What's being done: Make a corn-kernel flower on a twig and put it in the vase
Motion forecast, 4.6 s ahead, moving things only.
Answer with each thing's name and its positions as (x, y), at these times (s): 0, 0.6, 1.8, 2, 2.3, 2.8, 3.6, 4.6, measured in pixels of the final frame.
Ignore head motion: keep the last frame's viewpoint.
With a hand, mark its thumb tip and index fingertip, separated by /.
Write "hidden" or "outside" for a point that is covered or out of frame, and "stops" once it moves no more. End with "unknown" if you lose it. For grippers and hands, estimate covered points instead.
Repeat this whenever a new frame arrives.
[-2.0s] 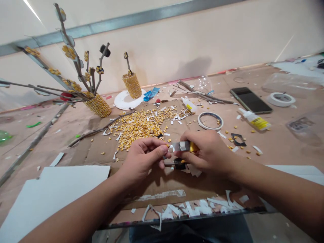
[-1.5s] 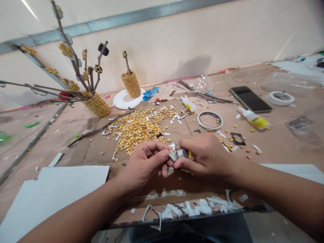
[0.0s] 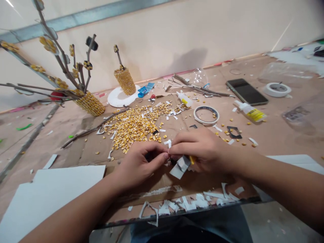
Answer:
yellow utility knife: (191, 160) (189, 156) (193, 142) (192, 141) (190, 141) (188, 140) (196, 121) (192, 123)
left hand: (169, 154)/(171, 159) (169, 154)/(169, 154) (162, 156)/(166, 156) (162, 157)/(166, 156) (163, 158)/(168, 156) (164, 157)/(168, 156) (167, 158)/(165, 161) (178, 162)/(175, 159)
right hand: (184, 153)/(172, 157) (182, 149)/(172, 152) (182, 156)/(183, 158) (180, 155)/(181, 156) (180, 155)/(180, 156) (179, 154)/(176, 147) (181, 126)/(184, 128) (180, 126)/(183, 129)

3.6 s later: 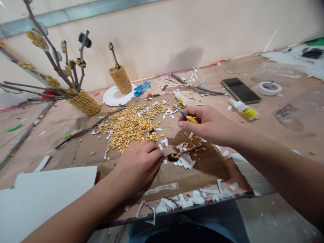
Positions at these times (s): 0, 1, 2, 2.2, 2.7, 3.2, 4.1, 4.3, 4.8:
yellow utility knife: (192, 119) (188, 122) (186, 124) (186, 123) (188, 122) (188, 123) (186, 127) stops
twig with black discs and corn-kernel flowers: (172, 157) (169, 156) (169, 158) (166, 151) (169, 161) (165, 165) stops
left hand: (163, 157)/(162, 160) (175, 161)/(171, 157) (175, 157)/(172, 161) (167, 152)/(165, 158) (171, 163)/(166, 168) (148, 138)/(149, 143) (117, 127)/(120, 129) (120, 128)/(123, 130) (124, 128)/(127, 130)
right hand: (177, 125)/(180, 127) (176, 125)/(179, 128) (176, 128)/(179, 129) (177, 126)/(180, 128) (178, 125)/(181, 127) (178, 126)/(180, 127) (177, 129)/(179, 131) stops

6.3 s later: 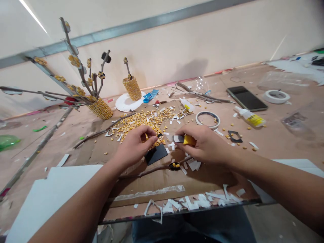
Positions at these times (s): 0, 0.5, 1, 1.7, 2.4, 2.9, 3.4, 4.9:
yellow utility knife: (189, 140) (185, 154) (185, 148) (189, 141) (185, 150) (185, 153) (186, 146) (193, 136)
left hand: (158, 137)/(156, 141) (171, 150)/(171, 154) (172, 148)/(174, 148) (175, 143)/(171, 147) (173, 145)/(167, 152) (166, 150)/(166, 155) (168, 147)/(168, 144) (171, 151)/(173, 151)
right hand: (181, 143)/(177, 141) (186, 150)/(172, 152) (179, 148)/(172, 146) (177, 141)/(179, 141) (168, 159)/(182, 152) (168, 161)/(183, 154) (169, 152)/(183, 150) (182, 136)/(188, 136)

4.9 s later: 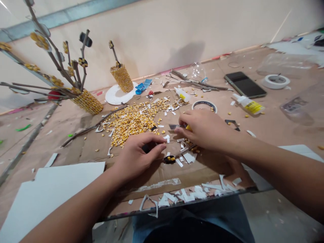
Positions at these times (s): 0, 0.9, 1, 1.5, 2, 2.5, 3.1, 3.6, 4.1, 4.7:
yellow utility knife: (188, 128) (198, 132) stops
twig with black discs and corn-kernel flowers: (169, 159) (168, 160) (168, 158) (159, 138) (163, 140) (164, 140) (166, 140) (168, 140) (167, 142) (165, 142)
yellow corn kernel: hidden hidden hidden (179, 127) (168, 131) hidden hidden hidden hidden hidden
left hand: (164, 145)/(167, 145) (160, 167)/(163, 155) (159, 161)/(160, 162) (162, 146)/(156, 148) (169, 145)/(161, 148) (169, 147)/(163, 146) (169, 148)/(166, 149) (170, 150)/(167, 148) (173, 151)/(167, 151) (169, 149)/(164, 146)
right hand: (177, 128)/(184, 128) (180, 127)/(180, 133) (182, 120)/(183, 128) (182, 131)/(179, 134) (178, 134)/(171, 138) (173, 137)/(170, 140) (168, 141)/(169, 144) (171, 143)/(173, 147) (172, 144)/(172, 146) (166, 141)/(175, 144)

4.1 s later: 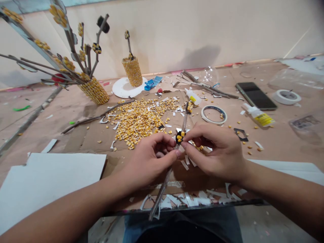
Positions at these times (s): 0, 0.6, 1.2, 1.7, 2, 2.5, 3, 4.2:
left hand: (184, 152)/(176, 151) (180, 150)/(173, 146) (187, 148)/(173, 153) (187, 148)/(173, 151) (181, 148)/(173, 152) (179, 147)/(171, 152) (178, 147)/(172, 147) (180, 147)/(169, 141)
right hand: (184, 145)/(185, 147) (179, 141)/(187, 145) (174, 149)/(186, 150) (174, 148)/(186, 149) (174, 148)/(187, 150) (174, 150)/(186, 151) (175, 141)/(186, 149) (176, 144)/(186, 149)

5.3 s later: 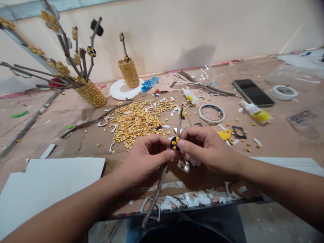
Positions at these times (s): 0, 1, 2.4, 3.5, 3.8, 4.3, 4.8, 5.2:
yellow utility knife: (214, 135) (214, 135) (204, 113) (209, 112) (210, 121) (204, 122) (213, 122) (214, 123)
twig with black discs and corn-kernel flowers: (174, 147) (173, 154) (174, 161) stops
left hand: (190, 155)/(176, 151) (172, 158)/(172, 152) (155, 123)/(158, 123) (162, 121)/(158, 121) (169, 130)/(162, 128) (161, 126)/(165, 124) (160, 131)/(163, 130) (159, 129)/(162, 131)
right hand: (172, 147)/(183, 153) (193, 116)/(198, 124) (198, 119)/(200, 118) (199, 121)/(193, 116) (200, 126)/(189, 120) (196, 128)/(187, 121) (198, 128)/(189, 118) (198, 129)/(189, 120)

